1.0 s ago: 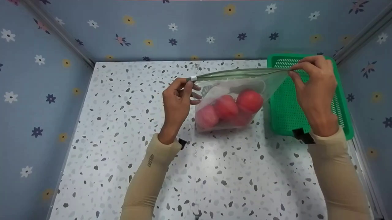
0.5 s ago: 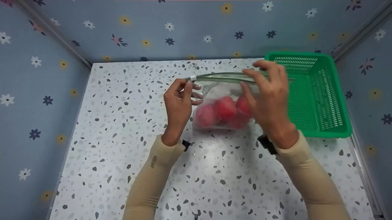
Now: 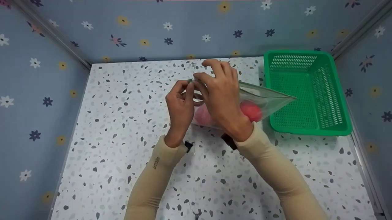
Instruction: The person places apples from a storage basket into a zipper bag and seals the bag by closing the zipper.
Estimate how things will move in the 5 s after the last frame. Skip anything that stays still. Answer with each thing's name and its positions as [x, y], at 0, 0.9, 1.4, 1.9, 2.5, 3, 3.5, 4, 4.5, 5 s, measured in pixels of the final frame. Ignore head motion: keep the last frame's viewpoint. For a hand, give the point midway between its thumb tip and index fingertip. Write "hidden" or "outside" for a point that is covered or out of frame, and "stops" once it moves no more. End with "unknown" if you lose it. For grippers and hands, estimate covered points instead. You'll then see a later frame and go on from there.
clear zipper bag of red apples: [241, 106] [230, 104] [225, 103] [224, 102] [223, 102] [223, 102] [222, 103] [222, 105] [224, 112] [225, 126]
left hand: [191, 81] [190, 80] [187, 80] [185, 81] [183, 82] [183, 84] [181, 84] [179, 85] [184, 95] [185, 107]
right hand: [190, 75] [197, 74] [202, 72] [215, 71] [234, 71] [250, 72] [262, 72] [274, 73] [279, 88] [272, 114]

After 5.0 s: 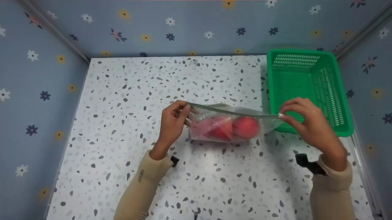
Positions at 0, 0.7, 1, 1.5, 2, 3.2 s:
clear zipper bag of red apples: [227, 125] [216, 139] [217, 143] [216, 149] [216, 151] [214, 116]
left hand: [187, 105] [190, 136] [189, 144] [180, 116] [185, 113] [183, 77]
right hand: [275, 114] [246, 152] [244, 161] [240, 134] [235, 116] [238, 80]

